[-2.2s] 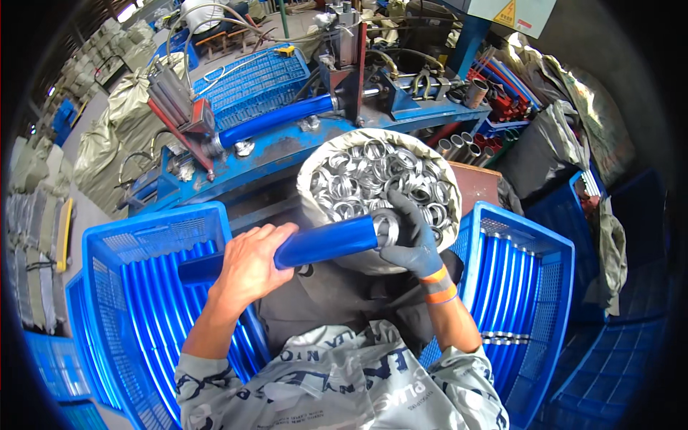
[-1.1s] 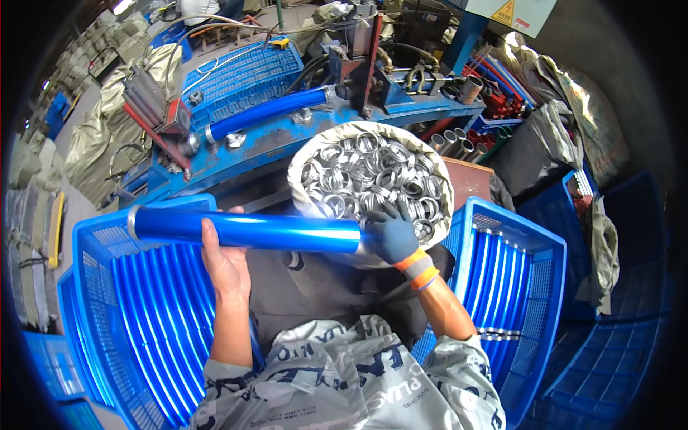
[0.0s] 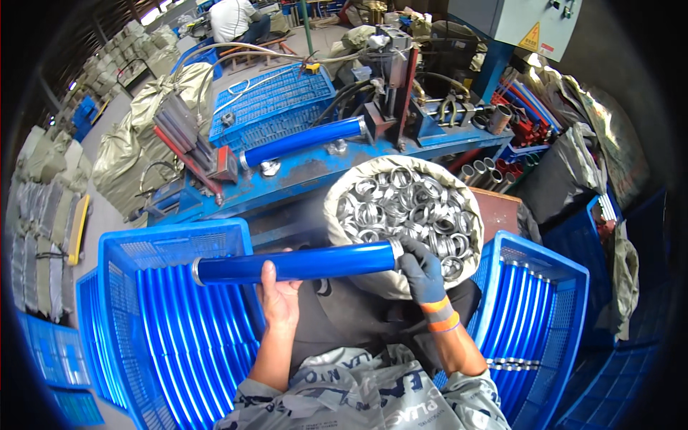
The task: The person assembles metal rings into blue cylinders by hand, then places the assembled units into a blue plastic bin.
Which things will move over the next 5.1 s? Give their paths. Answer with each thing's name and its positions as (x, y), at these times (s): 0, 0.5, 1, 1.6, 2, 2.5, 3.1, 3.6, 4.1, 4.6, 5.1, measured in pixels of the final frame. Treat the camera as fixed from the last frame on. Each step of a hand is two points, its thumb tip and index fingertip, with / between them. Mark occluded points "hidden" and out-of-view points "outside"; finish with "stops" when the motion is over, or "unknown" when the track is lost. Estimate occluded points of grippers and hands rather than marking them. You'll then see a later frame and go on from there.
blue metal tube: (302, 140) (302, 140) (286, 124) (570, 180) (558, 304) (542, 309) hidden hidden hidden hidden hidden
blue metal tube: (295, 264) (265, 231) (246, 215) (294, 141) (302, 139) (297, 135) stops
blue metal tube: hidden hidden hidden hidden hidden hidden hidden hidden (222, 297) (290, 235) (312, 251)
silver threaded ring: (197, 271) (189, 258) (172, 235) (233, 159) hidden hidden hidden hidden (239, 154) stops
silver threaded ring: (397, 254) (330, 195) (309, 175) (353, 121) hidden hidden hidden hidden (356, 118) stops
silver threaded ring: hidden hidden hidden hidden hidden hidden hidden hidden hidden (414, 220) (410, 241)
left hand: (266, 263)/(275, 250) (224, 247)/(244, 232) (231, 231)/(238, 225) (288, 137)/(289, 149) (305, 143)/(310, 153) (255, 166)/(255, 168) (227, 321)/(218, 319) (266, 381)/(250, 379) (238, 291)/(221, 280) (294, 268)/(281, 230) (310, 271)/(314, 232)
right hand: (401, 259)/(398, 239) (367, 157)/(359, 150) (321, 128)/(313, 106) (546, 236)/(555, 212) (552, 326)/(572, 316) (516, 337)/(537, 329) (510, 261)/(520, 248) (389, 266)/(381, 243) (394, 277)/(400, 265) (423, 230)/(409, 231) (410, 257)/(413, 223)

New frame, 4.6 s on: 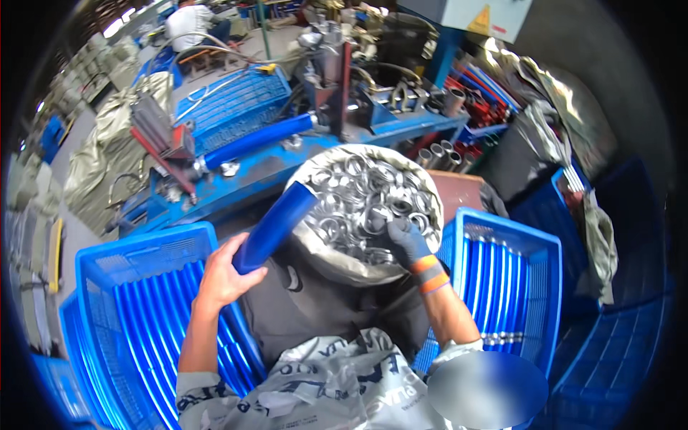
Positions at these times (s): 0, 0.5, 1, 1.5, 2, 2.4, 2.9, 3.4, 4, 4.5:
blue metal tube: (258, 139) (258, 139) (258, 139) (258, 139) (258, 139) (258, 139) (258, 139) (292, 124) (503, 132) (536, 299)
blue metal tube: (261, 242) (282, 256) (286, 266) (268, 231) (268, 246) (266, 250) (239, 237) (227, 218) (258, 139) (250, 131)
silver threaded ring: (201, 164) (201, 164) (201, 164) (201, 164) (201, 164) (201, 164) (201, 164) (235, 139) (490, 26) (546, 240)
silver threaded ring: (314, 118) (314, 118) (314, 118) (314, 118) (314, 118) (314, 118) (314, 118) (347, 106) hidden hidden
silver threaded ring: (378, 219) (374, 240) (372, 242) (291, 159) (170, 246) (169, 267) (169, 265) (163, 251) (201, 168) hidden
silver threaded ring: hidden hidden hidden hidden (419, 226) (365, 233) (310, 214) (298, 195) (319, 124) hidden
left hand: (267, 273)/(252, 237) (281, 275)/(282, 238) (281, 282)/(288, 245) (282, 268)/(265, 232) (224, 248)/(245, 235) (243, 253)/(252, 239) (209, 244)/(226, 231) (200, 237)/(211, 228) (253, 134)/(256, 141) (222, 150)/(232, 148)
right hand: (388, 228)/(375, 230) (375, 256)/(377, 223) (377, 255)/(371, 223) (410, 211)/(416, 189) (403, 233)/(393, 223) (367, 247)/(368, 213) (337, 193)/(329, 175) (298, 120)/(295, 102) (481, 187)/(497, 161) (513, 312)/(534, 300)

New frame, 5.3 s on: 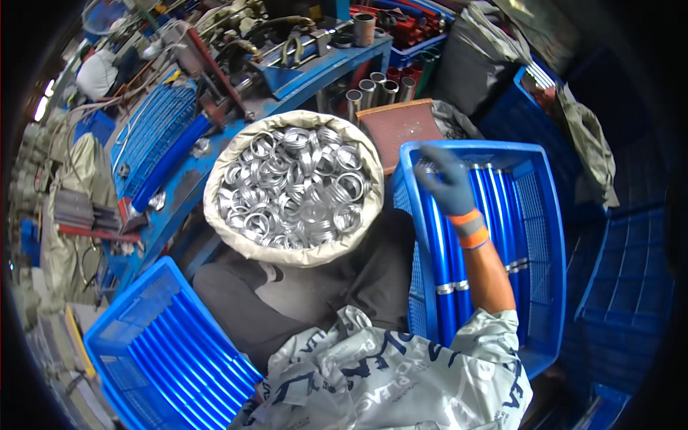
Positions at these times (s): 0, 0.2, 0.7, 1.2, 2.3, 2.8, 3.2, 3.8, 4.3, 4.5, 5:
blue metal tube: (169, 161) (169, 161) (169, 161) (169, 161) (169, 161) (169, 161) (169, 161) (169, 161) (146, 163) (75, 184) (340, 35)
blue metal tube: hidden (239, 376) (170, 306) (169, 321) (154, 307) (155, 302) (157, 306) (141, 294) (137, 298) (130, 296) (156, 171)
silver threaded ring: hidden hidden (122, 223) (122, 223) (122, 223) (122, 223) (122, 223) (122, 223) (125, 203) (47, 213) outside
silver threaded ring: hidden (334, 194) (249, 266) (241, 270) (99, 325) (108, 335) (109, 343) (110, 336) (111, 339) (103, 336) (124, 221)
silver threaded ring: hidden hidden hidden hidden hidden (273, 245) (261, 242) (172, 252) (158, 250) (153, 248) (190, 123)
left hand: (231, 382)/(229, 381) (252, 376)/(245, 372) (202, 304)/(187, 272) (204, 317)/(193, 284) (146, 309)/(155, 284) (157, 307)/(162, 283) (164, 308)/(164, 289) (149, 310)/(154, 288) (152, 322)/(157, 306) (149, 314)/(155, 299) (154, 169)/(164, 173)
right hand: (418, 180)/(421, 157) (357, 237)/(350, 217) (282, 281)/(285, 257) (274, 287)/(264, 227) (306, 208)/(307, 197) (270, 266)/(265, 234) (263, 258)/(257, 214) (215, 208)/(213, 178) (175, 145)/(162, 136) (127, 153)/(107, 136) (345, 123)/(361, 78)

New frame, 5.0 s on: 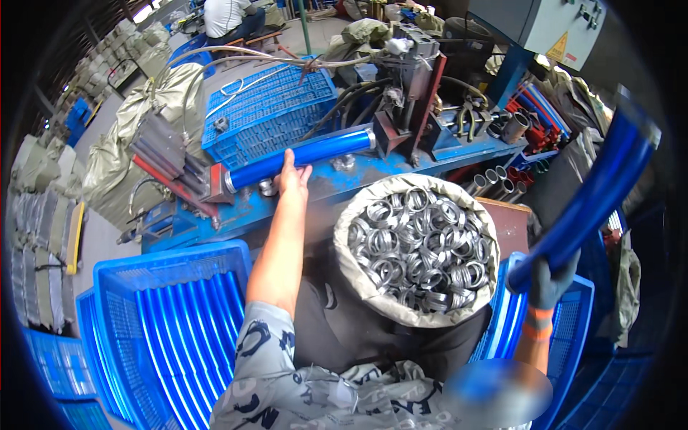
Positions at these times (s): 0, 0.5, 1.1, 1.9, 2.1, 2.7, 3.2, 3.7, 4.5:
blue metal tube: (586, 210) (551, 322) (547, 326) hidden hidden hidden hidden hidden hidden
blue metal tube: (298, 156) (267, 140) (303, 155) stops
blue metal tube: hidden hidden hidden hidden (280, 394) (251, 312) (326, 320) (328, 326) (270, 321)
silver threaded ring: hidden hidden hidden hidden hidden (406, 264) (419, 288) (420, 300) (147, 265)
left hand: (289, 149)/(292, 158) (260, 139)/(263, 139) (243, 295)/(245, 305) (274, 379)/(258, 379) (293, 401)/(275, 406) (258, 340)/(241, 317) (308, 341)/(317, 304) (306, 344)/(319, 309) (304, 343)/(286, 299)
right hand: (543, 256)/(565, 230) (550, 326)/(571, 318) (544, 335)/(559, 334) (420, 291)/(414, 259) (421, 269)/(411, 248) (424, 268)/(409, 259) (423, 308)/(423, 268) (422, 317)/(423, 269) (453, 241)/(455, 227)

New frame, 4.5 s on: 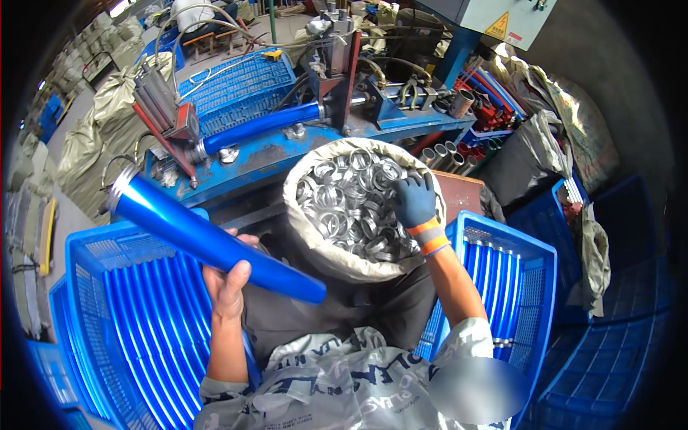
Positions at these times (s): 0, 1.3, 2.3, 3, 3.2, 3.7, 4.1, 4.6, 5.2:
blue metal tube: (261, 124) (261, 124) (335, 17) (539, 249) (518, 280) (527, 295) (517, 293) hidden hidden
blue metal tube: (220, 247) (236, 243) (233, 152) (260, 127) (241, 129) (253, 127) stops
silver threaded ring: (201, 147) (201, 147) hidden (561, 178) (535, 222) (540, 254) (529, 256) hidden hidden
silver threaded ring: (122, 187) (147, 266) (151, 171) (199, 150) (180, 155) hidden hidden hidden hidden
silver threaded ring: hidden (331, 215) (312, 127) (320, 109) (301, 109) hidden hidden hidden hidden
left hand: (250, 265)/(237, 230) (219, 246)/(224, 229) (222, 155)/(228, 149) (258, 120)/(261, 131) (247, 120)/(253, 134) (215, 160)/(214, 161) (214, 257)/(203, 255) (230, 355)/(216, 356) (205, 328)/(193, 330)
right hand: (396, 197)/(397, 183) (327, 240)/(329, 198) (335, 69)/(350, 22) (513, 278)/(533, 269) (510, 306)/(532, 299) (514, 320)/(533, 311) (513, 300)/(526, 299) (457, 219)/(467, 198) (396, 199)/(388, 182)

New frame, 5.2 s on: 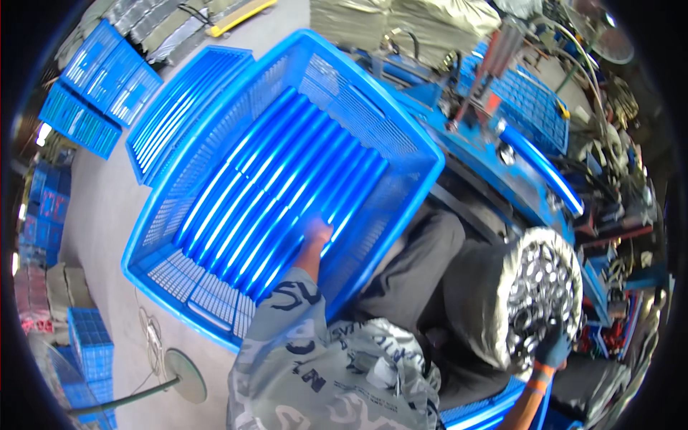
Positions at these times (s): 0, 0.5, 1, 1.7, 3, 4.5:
blue metal tube: hidden (341, 210) (456, 118) (547, 276) (543, 238) (478, 181)
silver threaded ring: hidden hidden (559, 318) (572, 329) (581, 195) (410, 128)
silver threaded ring: hidden hidden hidden hidden (576, 326) (532, 219)
left hand: (334, 223)/(321, 211) (349, 226)/(333, 212) (452, 200)/(450, 172) (530, 278)/(564, 259) (526, 282)/(538, 244) (457, 163)/(470, 167)
right hand: (553, 336)/(562, 322) (538, 339)/(549, 334) (569, 333)/(567, 307) (553, 335)/(574, 313) (580, 344)/(579, 322) (564, 187)/(579, 170)

